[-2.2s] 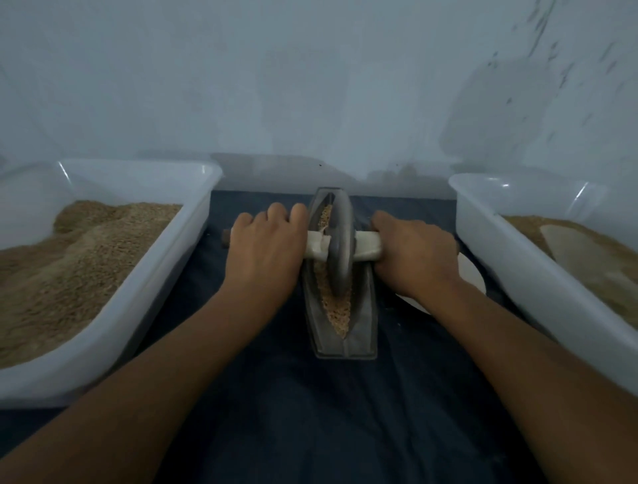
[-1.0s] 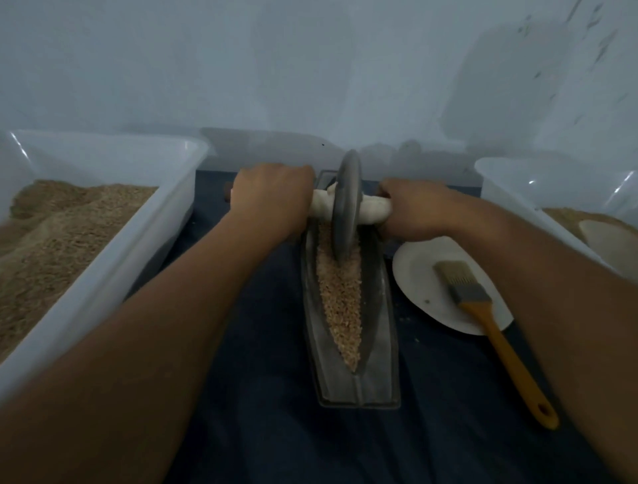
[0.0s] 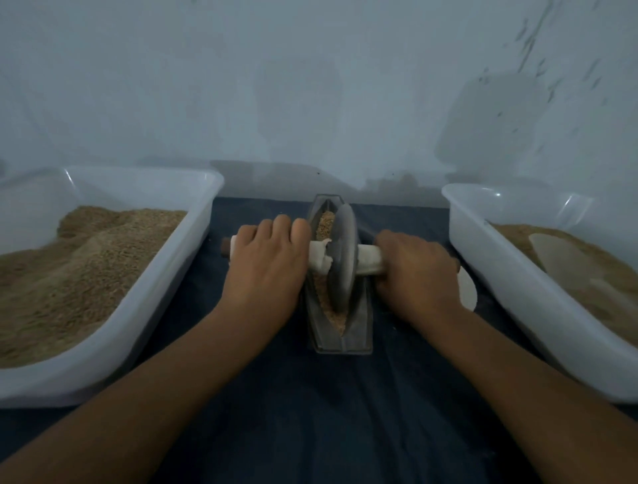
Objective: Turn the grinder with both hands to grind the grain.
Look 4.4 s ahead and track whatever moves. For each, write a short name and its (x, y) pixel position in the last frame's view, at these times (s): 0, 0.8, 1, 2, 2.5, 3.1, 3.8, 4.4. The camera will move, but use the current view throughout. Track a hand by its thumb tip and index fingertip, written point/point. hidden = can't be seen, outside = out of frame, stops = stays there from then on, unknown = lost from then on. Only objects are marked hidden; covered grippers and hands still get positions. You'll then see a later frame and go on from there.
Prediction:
metal grinding wheel with white-wrapped handle: (343, 256) (336, 231) (336, 223) (340, 259) (337, 232) (336, 228) (338, 257) (335, 229)
left hand: (290, 261)/(298, 244) (287, 230)/(299, 201) (289, 219)/(301, 191) (283, 274)/(293, 254) (290, 227)/(295, 211) (298, 228)/(301, 209) (285, 280)/(293, 248) (296, 231)/(300, 207)
right hand: (381, 272)/(388, 262) (363, 248)/(354, 209) (364, 250)/(349, 210) (379, 273)/(379, 260) (365, 248)/(355, 210) (364, 244)/(352, 219) (373, 274)/(372, 249) (363, 245)/(351, 202)

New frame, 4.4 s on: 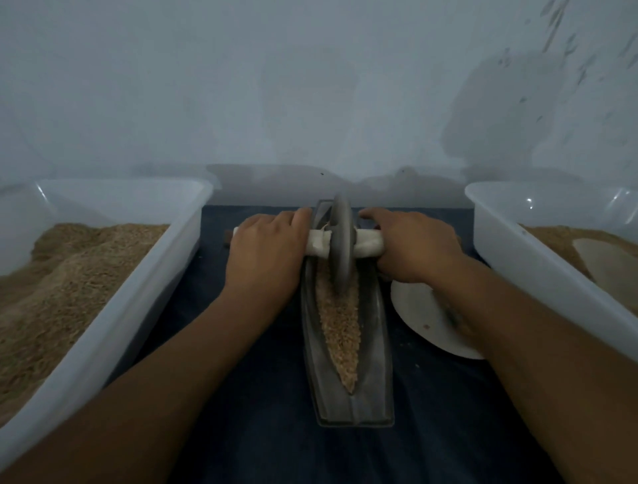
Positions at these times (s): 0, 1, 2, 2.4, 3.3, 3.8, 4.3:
metal grinding wheel with white-wrapped handle: (342, 242) (350, 279) (343, 233) (344, 244) (345, 262) (341, 235) (343, 249)
left hand: (296, 247)/(300, 219) (290, 296)/(299, 268) (291, 231)/(299, 203) (292, 247)/(297, 225) (285, 269)/(291, 250) (292, 234)/(297, 213) (293, 252)/(295, 236)
right hand: (375, 260)/(360, 209) (388, 293)/(385, 272) (369, 248)/(359, 228) (377, 258)/(369, 241) (384, 273)/(379, 255) (368, 252)/(355, 222) (379, 260)/(368, 243)

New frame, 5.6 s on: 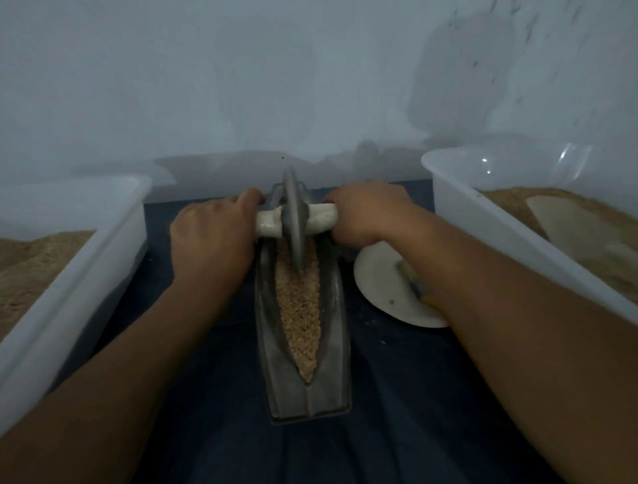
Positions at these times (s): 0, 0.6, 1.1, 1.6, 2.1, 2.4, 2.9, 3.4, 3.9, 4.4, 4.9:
metal grinding wheel with white-wrapped handle: (294, 220) (297, 245) (304, 257) (300, 222) (303, 235) (299, 253) (303, 267) (297, 228) (295, 232) (298, 265) (295, 248)
left hand: (248, 232)/(248, 208) (244, 257)/(243, 242) (239, 267)/(242, 256) (250, 228)/(250, 202) (247, 242)/(247, 224) (245, 275)/(244, 248) (244, 296)/(245, 266) (248, 234)/(249, 218) (242, 242)/(242, 230) (236, 302)/(236, 282) (231, 277)/(234, 264)
right hand: (333, 233)/(325, 218) (341, 251)/(337, 237) (345, 264)/(340, 240) (335, 239)/(335, 231) (342, 242)/(336, 234) (346, 259)/(343, 249) (350, 268)/(340, 252) (336, 240)/(321, 216) (341, 236)/(333, 225) (355, 274)/(349, 250) (340, 247)/(335, 230)

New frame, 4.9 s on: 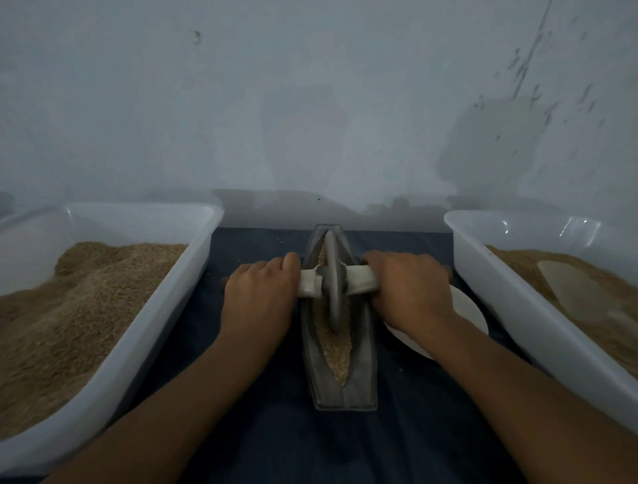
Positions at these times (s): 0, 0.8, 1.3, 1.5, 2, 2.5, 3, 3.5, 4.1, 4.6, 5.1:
metal grinding wheel with white-wrapped handle: (334, 279) (336, 270) (339, 297) (337, 296) (335, 268) (335, 266) (339, 289) (337, 285) (333, 261) (336, 283) (338, 301)
left hand: (278, 297)/(285, 286) (293, 272)/(293, 262) (280, 314)/(286, 302) (280, 309)/(286, 301) (291, 265)/(292, 260) (289, 270)/(290, 264) (282, 299)/(287, 290) (278, 295)/(284, 288) (286, 263)/(288, 259) (281, 289)/(287, 285) (280, 307)/(285, 305)
right hand: (371, 284)/(368, 269) (372, 279)/(368, 269) (381, 307)/(379, 295) (378, 304)/(375, 288) (369, 278)/(361, 261) (370, 275)/(363, 263) (377, 296)/(374, 285) (372, 287)/(368, 273) (369, 278)/(362, 260) (373, 289)/(372, 280) (378, 306)/(375, 285)

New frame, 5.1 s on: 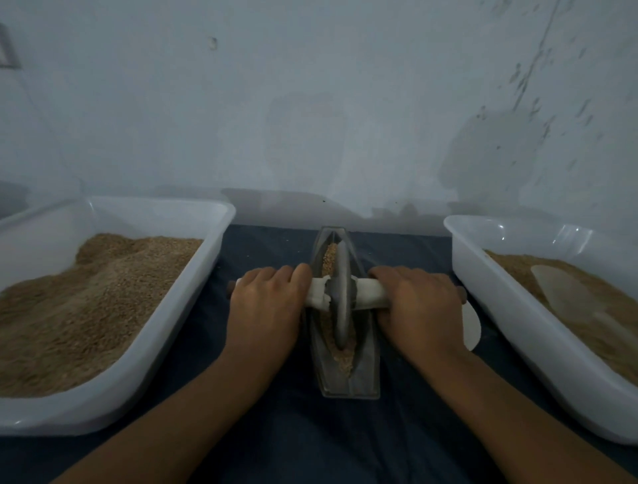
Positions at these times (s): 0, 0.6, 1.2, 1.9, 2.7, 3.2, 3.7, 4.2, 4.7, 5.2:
metal grinding wheel with white-wrapped handle: (343, 293) (344, 257) (343, 267) (344, 292) (336, 257) (343, 274) (343, 293) (342, 273) (341, 259) (343, 279)
left hand: (289, 297)/(294, 295) (305, 250)/(307, 242) (305, 265)/(305, 259) (288, 317)/(299, 292) (302, 261)/(307, 238) (302, 275)/(306, 258) (297, 307)/(302, 283) (298, 279)/(301, 263) (299, 258)/(302, 245) (297, 283)/(303, 271)
right hand: (379, 300)/(378, 280) (370, 275)/(368, 266) (372, 272)/(365, 261) (380, 299)/(376, 274) (370, 273)/(368, 257) (375, 283)/(371, 270) (381, 300)/(375, 275) (371, 276)/(370, 266) (368, 274)/(370, 261) (373, 285)/(370, 273)

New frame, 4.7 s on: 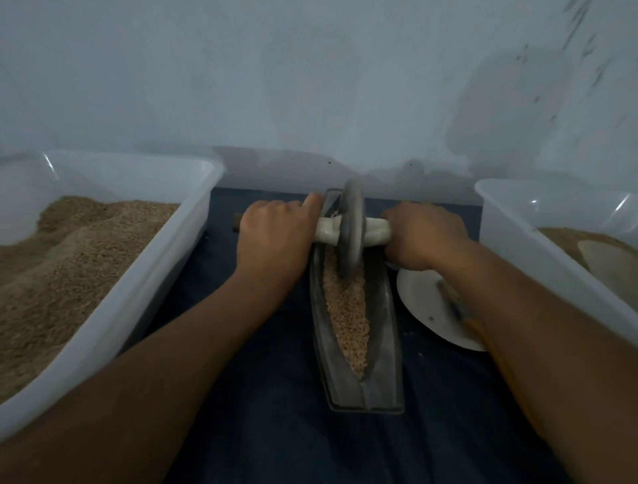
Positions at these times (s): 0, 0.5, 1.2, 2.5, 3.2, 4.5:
metal grinding wheel with white-wrapped handle: (351, 231) (353, 256) (354, 270) (357, 260) (350, 254) (361, 272)
left hand: (300, 229)/(304, 213) (297, 260)/(304, 245) (297, 276)/(301, 264) (295, 266)/(305, 252) (299, 256)/(302, 243) (299, 283)/(308, 268)
right hand: (381, 249)/(384, 234) (390, 263)/(387, 248) (397, 277)/(393, 251) (398, 271)/(400, 265) (393, 260)/(394, 251) (411, 291)/(406, 276)

